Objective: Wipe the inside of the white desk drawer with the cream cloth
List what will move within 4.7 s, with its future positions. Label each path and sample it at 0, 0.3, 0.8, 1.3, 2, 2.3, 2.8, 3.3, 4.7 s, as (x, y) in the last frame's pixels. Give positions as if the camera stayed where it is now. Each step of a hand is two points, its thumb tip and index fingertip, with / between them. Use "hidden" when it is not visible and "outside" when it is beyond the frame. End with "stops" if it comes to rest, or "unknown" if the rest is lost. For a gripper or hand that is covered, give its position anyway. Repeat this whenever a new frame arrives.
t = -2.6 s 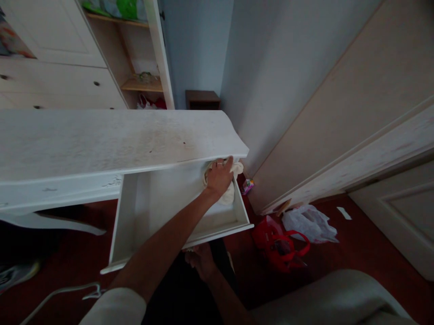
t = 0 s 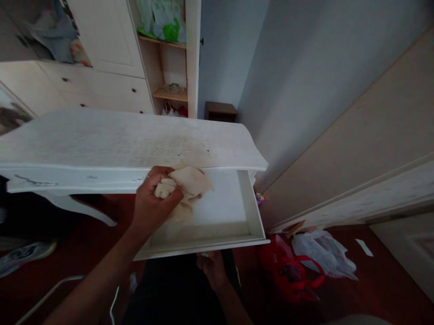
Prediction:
cream cloth: (183, 188) (180, 126) (202, 144) (197, 149) (197, 149) (197, 149) (197, 149) (197, 149) hidden
white desk drawer: (205, 211) (203, 213) (202, 212) (204, 211) (206, 202) (208, 193) (207, 182) (207, 179) (206, 178)
left hand: (179, 186)/(172, 188) (180, 128)/(165, 112) (200, 154)/(199, 131) (180, 158)/(179, 148) (177, 156)/(179, 154) (177, 156)/(179, 154) (176, 156)/(180, 154) (176, 156)/(180, 153) (178, 159)/(178, 146)
right hand: (210, 251)/(202, 254) (211, 250)/(203, 254) (210, 250)/(199, 255) (209, 249)/(199, 255) (213, 229)/(200, 238) (213, 212)/(202, 220) (207, 187)/(200, 193) (206, 173)/(202, 180) unknown

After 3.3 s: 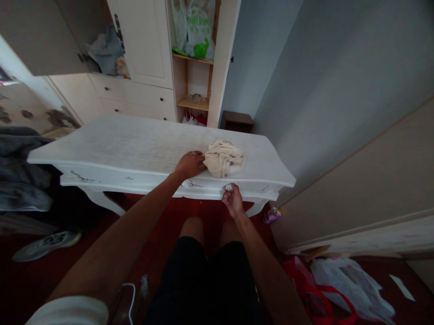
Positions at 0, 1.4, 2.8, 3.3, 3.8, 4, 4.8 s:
cream cloth: (222, 158) hidden (254, 153) stops
left hand: (205, 164)/(207, 161) (207, 167)/(206, 154) (197, 158)/(199, 159) (220, 192)/(222, 195) (229, 184)/(227, 186) (229, 185)/(227, 186) (227, 185)/(236, 191)

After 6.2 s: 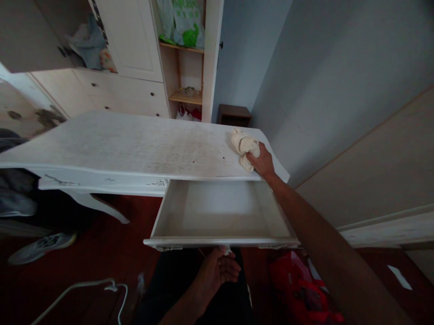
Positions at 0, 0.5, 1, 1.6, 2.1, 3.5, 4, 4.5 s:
cream cloth: (245, 149) (246, 149) (245, 149) (245, 149) (240, 154) (234, 218) hidden hidden
white desk drawer: (220, 213) (220, 227) stops
left hand: (226, 245)/(234, 258) (229, 276)/(236, 288) (227, 275)/(232, 286) (230, 272)/(230, 284) (229, 274)/(232, 283) (219, 280)/(229, 280) (224, 279)/(230, 279) (230, 272)/(233, 277)
right hand: (247, 152)/(252, 142) (247, 153)/(252, 142) (247, 153)/(252, 142) (247, 153)/(252, 142) (241, 160)/(243, 145) (232, 218)/(225, 198) unknown

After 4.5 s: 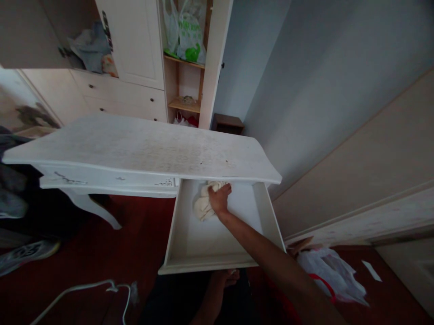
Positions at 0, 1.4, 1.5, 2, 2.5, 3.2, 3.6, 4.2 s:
cream cloth: hidden (200, 249) (210, 249) (246, 240) (244, 210) (192, 219) (205, 241) (202, 250)
left hand: (235, 263)/(236, 269) (230, 266)/(235, 269) (230, 267)/(235, 270) (231, 268)/(236, 272) stops

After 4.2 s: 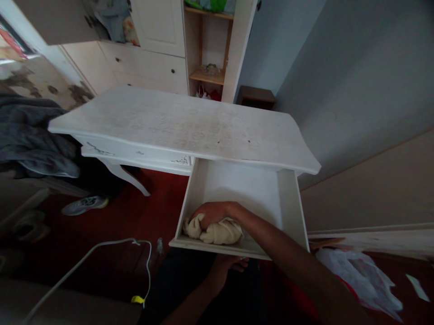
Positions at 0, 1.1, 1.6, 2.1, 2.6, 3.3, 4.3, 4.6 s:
cream cloth: (213, 230) (200, 201) (192, 233) (242, 239) (290, 224) (281, 198) (205, 193) (207, 196)
white desk drawer: (241, 208) (242, 209) (242, 207) (241, 206) (232, 209) (233, 208) (241, 209) (241, 209)
right hand: (204, 228)/(191, 229) (199, 191)/(192, 171) (198, 250)/(182, 242) (246, 264)/(227, 244) (292, 230)/(282, 210) (274, 189)/(270, 178) (198, 175)/(199, 157) (199, 187)/(196, 169)

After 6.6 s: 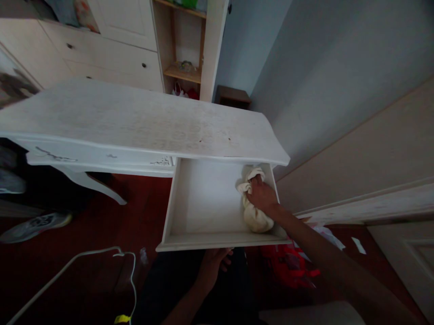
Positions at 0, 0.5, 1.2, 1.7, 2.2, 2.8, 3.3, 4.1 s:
cream cloth: (255, 202) (249, 191) (215, 200) (201, 199) (202, 217) (203, 214) (201, 218) (217, 217)
right hand: (248, 190)/(251, 181) (244, 175)/(250, 171) (199, 188)/(202, 177) (186, 189)/(182, 179) (184, 226)/(186, 228) (184, 233)/(185, 236) (195, 229)/(191, 233) (212, 218)/(188, 199)

